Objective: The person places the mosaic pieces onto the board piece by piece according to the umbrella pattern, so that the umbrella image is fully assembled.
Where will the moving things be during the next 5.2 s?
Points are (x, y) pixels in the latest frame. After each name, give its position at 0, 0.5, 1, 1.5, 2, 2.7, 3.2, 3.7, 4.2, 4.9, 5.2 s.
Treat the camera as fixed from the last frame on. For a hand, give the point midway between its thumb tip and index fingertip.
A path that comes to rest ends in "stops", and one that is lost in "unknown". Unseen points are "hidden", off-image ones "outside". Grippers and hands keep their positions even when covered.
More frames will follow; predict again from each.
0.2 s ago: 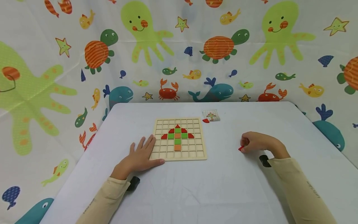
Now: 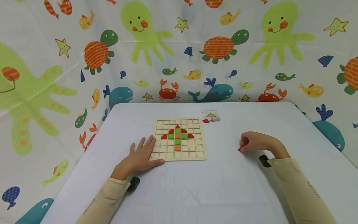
red quarter-circle mosaic piece: (241, 148) (236, 142) (230, 135) (209, 134) (185, 139) (179, 153) stops
right hand: (239, 150) (234, 143) (224, 134) (205, 134) (183, 138) (175, 152) (175, 153) (175, 153) (175, 152) (183, 123) (191, 110)

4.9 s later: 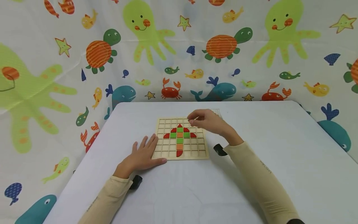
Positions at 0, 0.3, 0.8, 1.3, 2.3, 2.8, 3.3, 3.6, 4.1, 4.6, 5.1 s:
red quarter-circle mosaic piece: (208, 120) (208, 120) (208, 120) (208, 120) (207, 120) (196, 122) (178, 134) (172, 143) (171, 152) stops
right hand: (185, 122) (193, 109) (202, 115) (205, 120) (204, 119) (193, 120) (174, 132) (168, 142) (166, 151) (167, 152) unknown

